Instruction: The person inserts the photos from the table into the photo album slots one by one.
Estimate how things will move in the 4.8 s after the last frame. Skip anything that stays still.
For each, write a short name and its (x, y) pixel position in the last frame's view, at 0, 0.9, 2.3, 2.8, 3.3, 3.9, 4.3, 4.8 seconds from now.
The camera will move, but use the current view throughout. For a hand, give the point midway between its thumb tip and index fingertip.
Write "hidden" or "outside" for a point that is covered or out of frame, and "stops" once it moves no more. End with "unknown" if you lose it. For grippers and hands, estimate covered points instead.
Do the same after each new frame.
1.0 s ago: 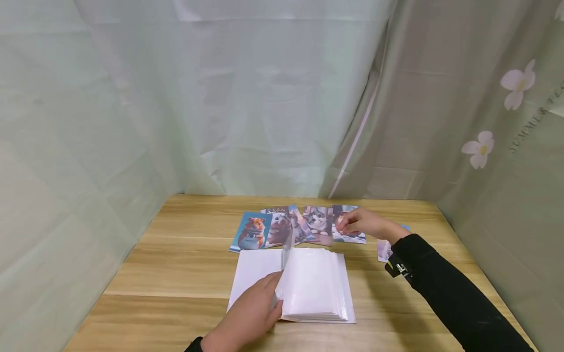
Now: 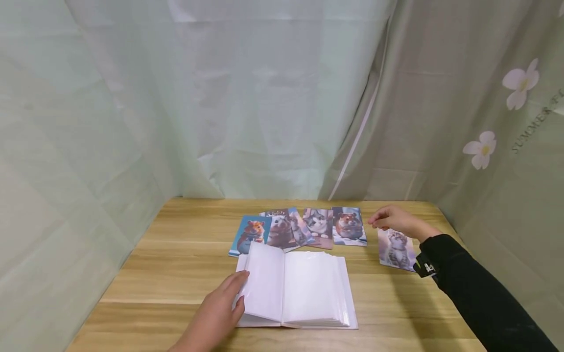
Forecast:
pastel kitten photo: (397, 248) (397, 248) (397, 248) (397, 248) (397, 244) (397, 242) (396, 236) (363, 215)
left hand: (235, 286) (235, 309) (238, 312) (240, 309) (248, 308) stops
right hand: (362, 226) (384, 222) (385, 232) (385, 232) (387, 229) (391, 220) (393, 212) (367, 192)

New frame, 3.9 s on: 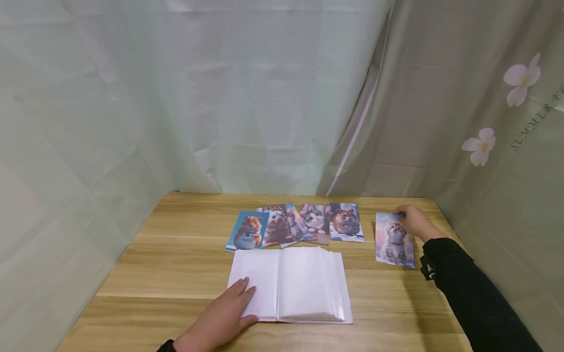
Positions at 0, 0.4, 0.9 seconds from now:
pastel kitten photo: (394, 240) (393, 233) (360, 212)
right hand: (388, 217) (390, 209) (365, 188)

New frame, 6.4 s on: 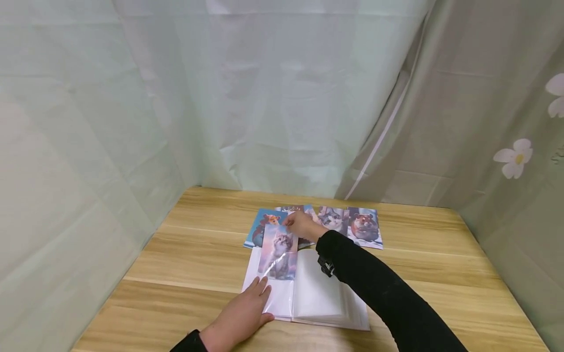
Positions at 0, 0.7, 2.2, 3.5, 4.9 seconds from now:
pastel kitten photo: (279, 252) (278, 261) (276, 267) (275, 281) (274, 284)
right hand: (275, 229) (273, 238) (272, 240) (269, 250) (271, 246)

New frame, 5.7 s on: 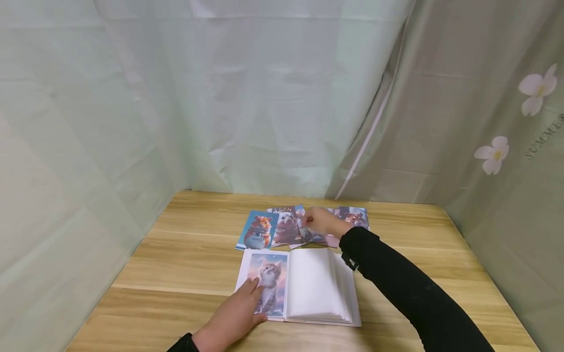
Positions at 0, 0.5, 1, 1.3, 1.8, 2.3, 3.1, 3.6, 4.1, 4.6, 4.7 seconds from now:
dark hamster photo: (354, 224) (354, 224) (354, 224) (354, 224) (354, 227) (354, 226) (370, 221) (372, 217) (370, 212) (355, 207) (349, 207)

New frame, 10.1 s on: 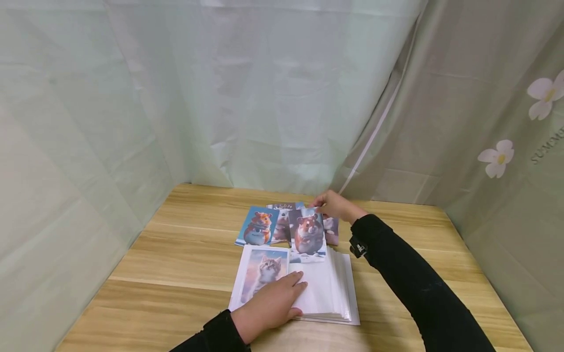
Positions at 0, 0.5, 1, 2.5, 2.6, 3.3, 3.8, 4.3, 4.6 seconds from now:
dark hamster photo: (308, 236) (308, 244) (308, 251) (309, 261) (309, 261) (309, 264) (309, 269) (308, 273) (308, 276)
right hand: (304, 211) (303, 220) (303, 228) (297, 231) (296, 231) (295, 236) (297, 239) (296, 243) (296, 245)

